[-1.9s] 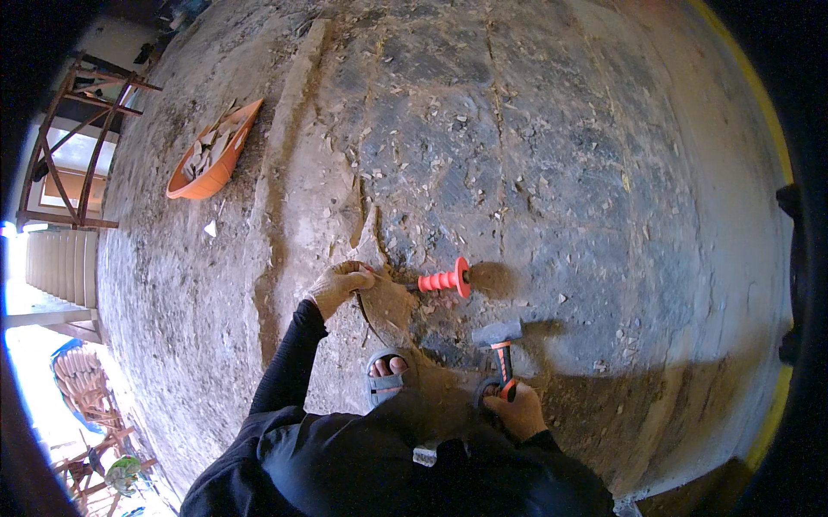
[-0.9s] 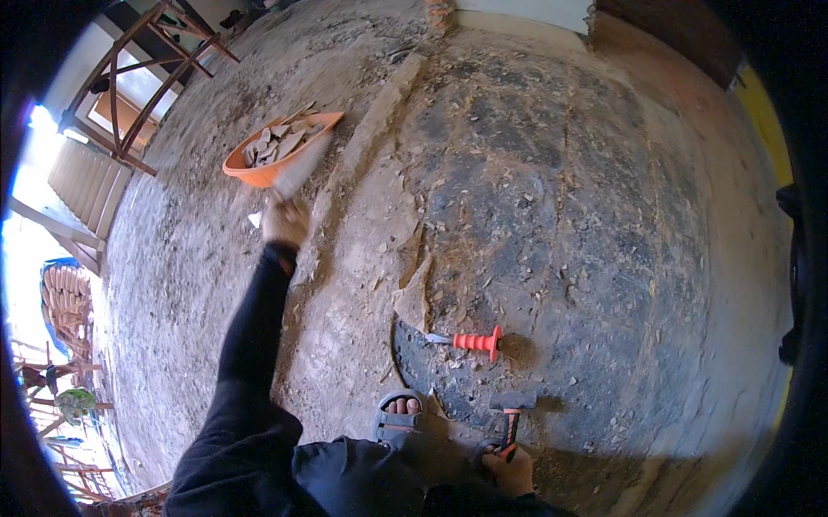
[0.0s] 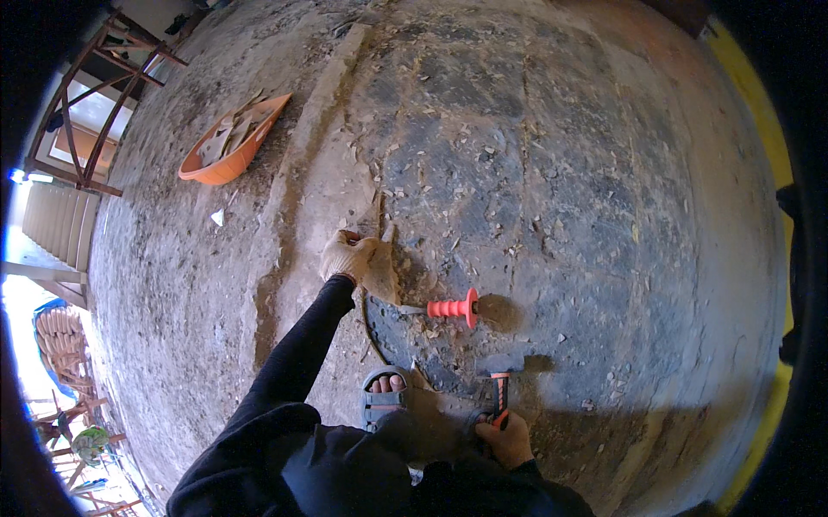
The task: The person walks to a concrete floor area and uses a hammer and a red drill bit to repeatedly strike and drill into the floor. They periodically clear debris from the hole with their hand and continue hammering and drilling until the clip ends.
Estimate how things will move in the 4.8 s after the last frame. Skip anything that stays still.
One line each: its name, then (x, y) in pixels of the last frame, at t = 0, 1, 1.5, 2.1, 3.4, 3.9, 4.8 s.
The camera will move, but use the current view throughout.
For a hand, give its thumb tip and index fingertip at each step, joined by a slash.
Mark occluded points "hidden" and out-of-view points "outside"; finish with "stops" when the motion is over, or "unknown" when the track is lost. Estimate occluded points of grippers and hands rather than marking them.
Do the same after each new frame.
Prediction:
left hand: (374, 242)/(357, 243) (388, 282)/(369, 257) (384, 279)/(368, 252) (380, 285)/(362, 265) (393, 270)/(365, 254) (394, 266)/(366, 249) (340, 245)/(350, 243)

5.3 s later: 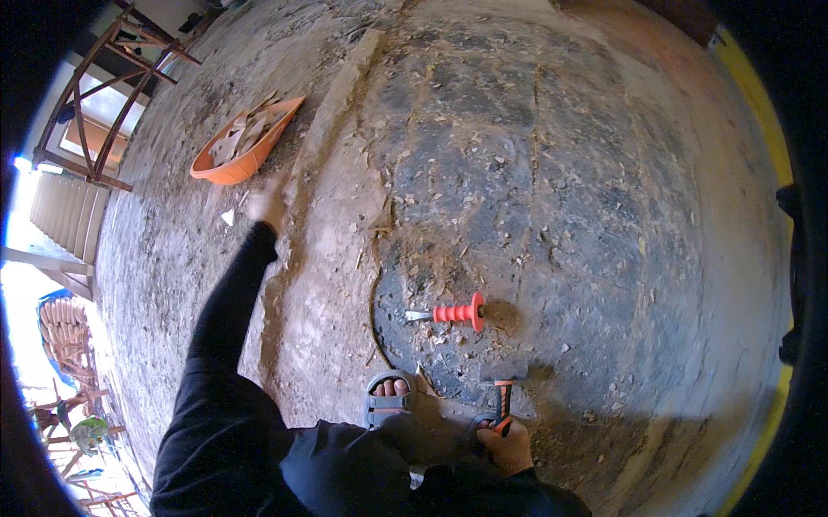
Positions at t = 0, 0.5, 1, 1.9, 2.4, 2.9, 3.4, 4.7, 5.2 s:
small sledgehammer with orange and black handle: (503, 393) (503, 393) (503, 392) (502, 391) (503, 391) (503, 388) (481, 342) (489, 348) (478, 342)
chisel with red grip and hand guard: (455, 313) (455, 313) (455, 313) (445, 319) (359, 278) (390, 299) (402, 304) (404, 309) (407, 308)
small narrow concrete shard: (383, 217) (386, 219) (268, 137) hidden hidden hidden hidden hidden hidden
left hand: (281, 173)/(281, 176) (390, 232)/(374, 225) (285, 161)/(284, 163) (441, 334)/(436, 303) (382, 294)/(379, 273) (404, 313)/(401, 286) (411, 314)/(410, 298) (414, 319)/(412, 302) (418, 320)/(416, 302)
right hand: (480, 432)/(490, 434) (481, 432)/(490, 432) (480, 431)/(488, 434) (481, 431)/(488, 434) (483, 428)/(490, 435) (486, 424)/(492, 429) (446, 379)/(454, 370) stops

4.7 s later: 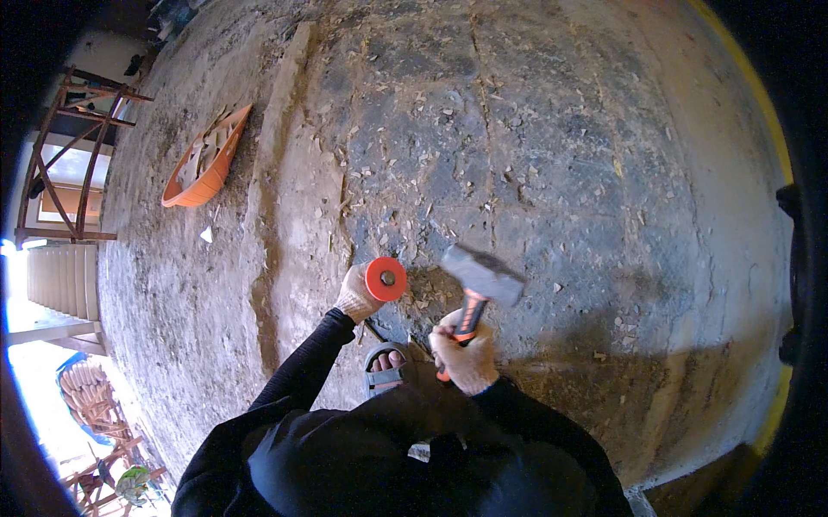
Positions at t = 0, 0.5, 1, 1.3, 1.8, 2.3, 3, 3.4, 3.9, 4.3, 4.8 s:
small sledgehammer with orange and black handle: (475, 302) (462, 298) (426, 299) (512, 280) (493, 290) (479, 288) (483, 277) (453, 289) (481, 281) (467, 284) (487, 276)
right hand: (431, 341)/(440, 339) (432, 338)/(442, 335) (426, 343)/(434, 340) (455, 326)/(464, 325) (443, 333)/(452, 329) (438, 331)/(446, 330) (454, 334)/(463, 330) (437, 341)/(446, 340) (451, 335)/(458, 332) (446, 338)/(453, 336) (454, 330)/(461, 326)

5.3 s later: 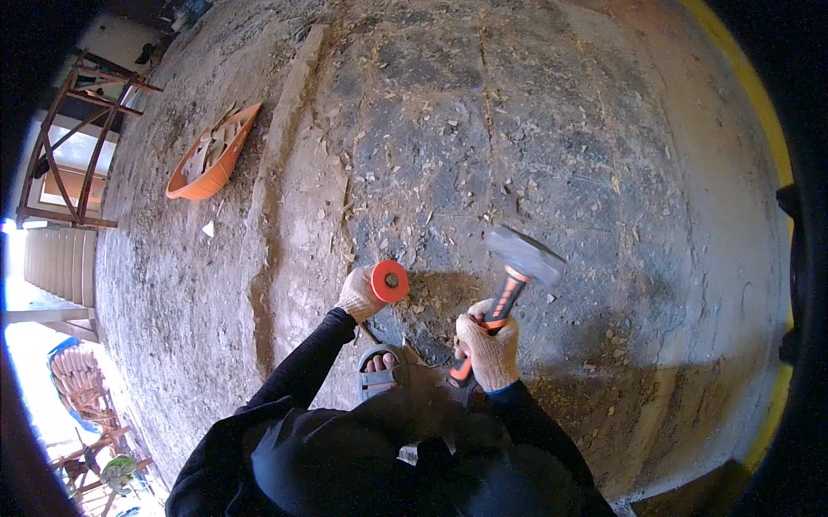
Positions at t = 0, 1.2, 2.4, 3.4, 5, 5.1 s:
small sledgehammer with orange and black handle: (514, 283) (439, 304) (496, 344) (496, 350) (503, 347) (503, 347)
tapered concrete fragment: hidden hidden (360, 327) (357, 320) (182, 179) (182, 179)
left hand: (396, 292)/(392, 277) (400, 289)/(396, 274) (376, 305)/(351, 277) (344, 306)/(340, 291) (211, 191)/(216, 190) (216, 193)/(220, 193)
right hand: (455, 328)/(463, 326) (432, 352)/(440, 350) (483, 389)/(493, 385) (481, 392)/(490, 392) (489, 388)/(498, 390) (488, 388)/(497, 390)

